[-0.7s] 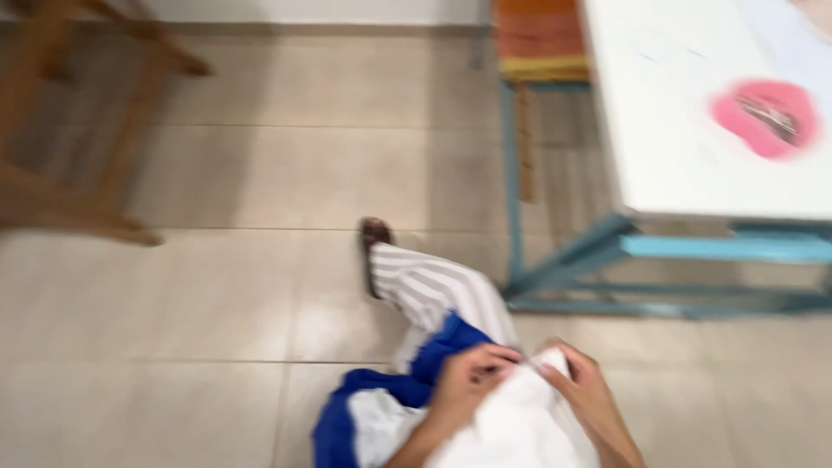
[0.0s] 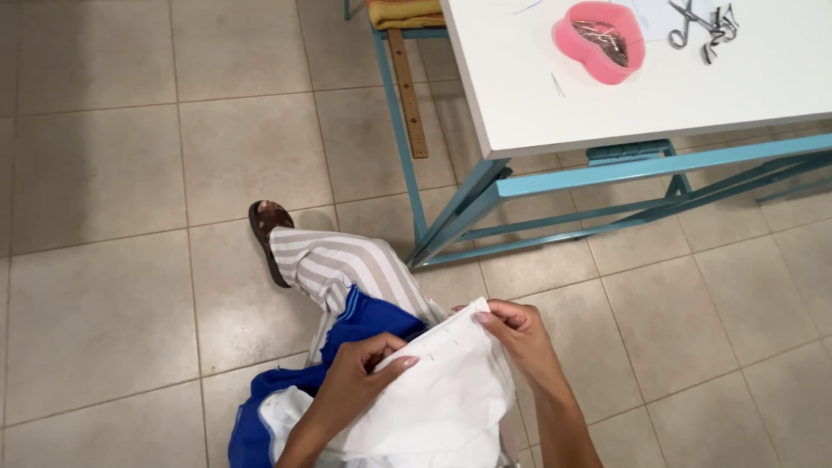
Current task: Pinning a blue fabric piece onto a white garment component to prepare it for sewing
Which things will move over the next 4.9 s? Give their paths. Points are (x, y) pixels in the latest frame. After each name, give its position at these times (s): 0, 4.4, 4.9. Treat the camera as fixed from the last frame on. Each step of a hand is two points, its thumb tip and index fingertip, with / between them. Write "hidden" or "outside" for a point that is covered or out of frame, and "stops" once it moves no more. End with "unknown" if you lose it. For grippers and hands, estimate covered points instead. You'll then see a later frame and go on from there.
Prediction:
blue and white garment: (390, 396) hidden (358, 340)

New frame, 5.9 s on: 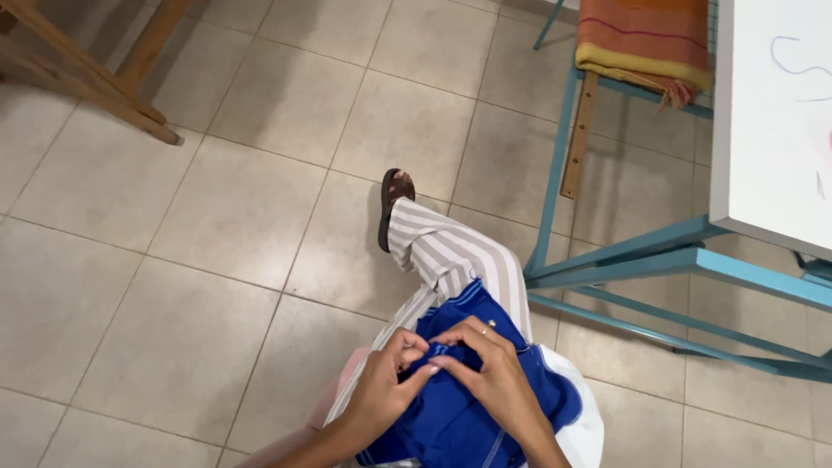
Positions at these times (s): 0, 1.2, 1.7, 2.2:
blue and white garment: (468, 396) (464, 343) (478, 403) (475, 401)
left hand: (438, 367)/(424, 355) (444, 384)/(439, 374) (452, 366)/(446, 358) (447, 361)/(436, 360)
right hand: (434, 358)/(435, 344) (448, 362)/(446, 359) (472, 349)/(458, 340) (462, 362)/(461, 345)

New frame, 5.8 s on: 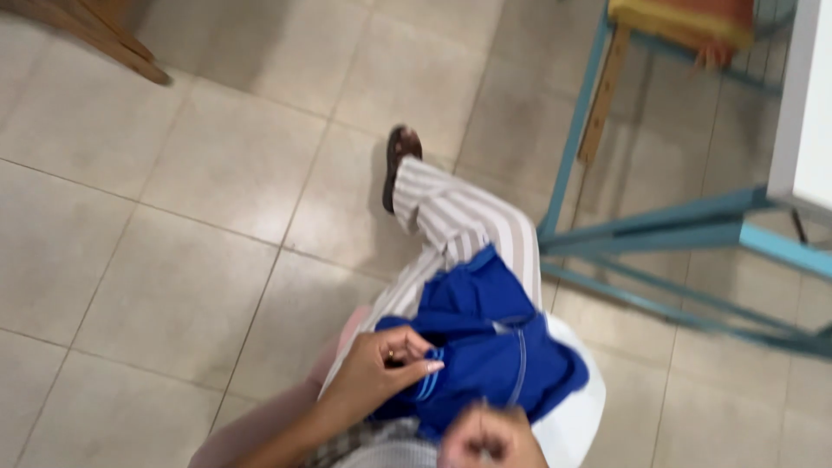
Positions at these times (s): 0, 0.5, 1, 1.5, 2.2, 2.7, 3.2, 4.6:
blue and white garment: (487, 358) (499, 359) (502, 363) (503, 362) (497, 359) (504, 362) (484, 352) (499, 345)
left hand: (439, 366)/(430, 360) (429, 366)/(416, 371) (434, 379)/(438, 373) (430, 362)/(423, 360) (434, 360)/(436, 359) (453, 361)/(456, 346) (408, 352)/(409, 339) (454, 348)/(449, 334)
right hand: (442, 435)/(452, 434) (435, 389)/(442, 405) (434, 384)/(437, 396) (424, 383)/(432, 397) (458, 394)/(474, 350) (476, 355)/(475, 346) outside (473, 370)/(482, 360)

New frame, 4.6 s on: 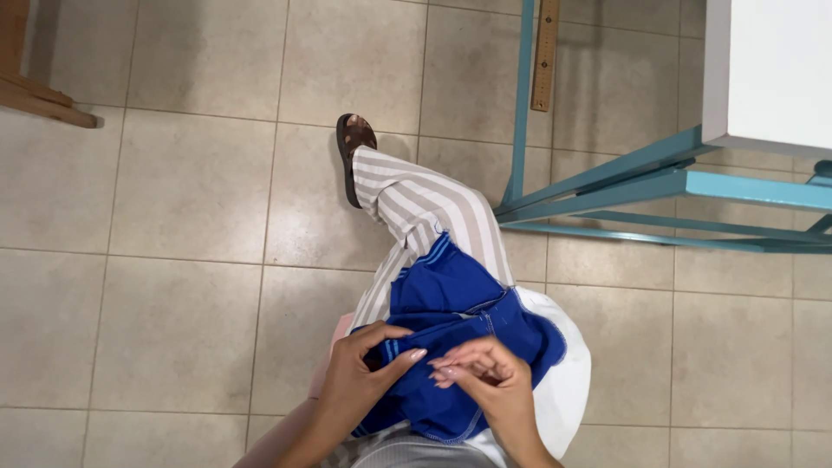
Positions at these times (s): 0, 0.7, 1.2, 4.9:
right hand: (445, 371)/(452, 359) (422, 364)/(452, 354) (420, 358)/(447, 351) unknown

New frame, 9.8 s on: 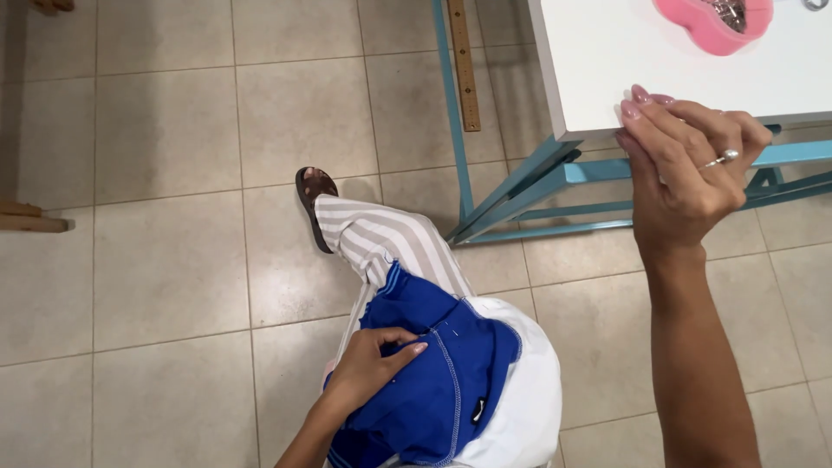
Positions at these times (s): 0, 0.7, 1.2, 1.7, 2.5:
blue and white garment: (442, 377) (436, 369) (443, 358) stops
straight metal pin: hidden (422, 362) (422, 377) stops
left hand: (424, 343)/(427, 345) (420, 343)/(429, 355) (420, 357)/(425, 356) stops
right hand: (617, 113)/(626, 108) (431, 364)/(430, 360) (419, 379)/(433, 365) (423, 382)/(432, 364) (420, 378)/(454, 376)

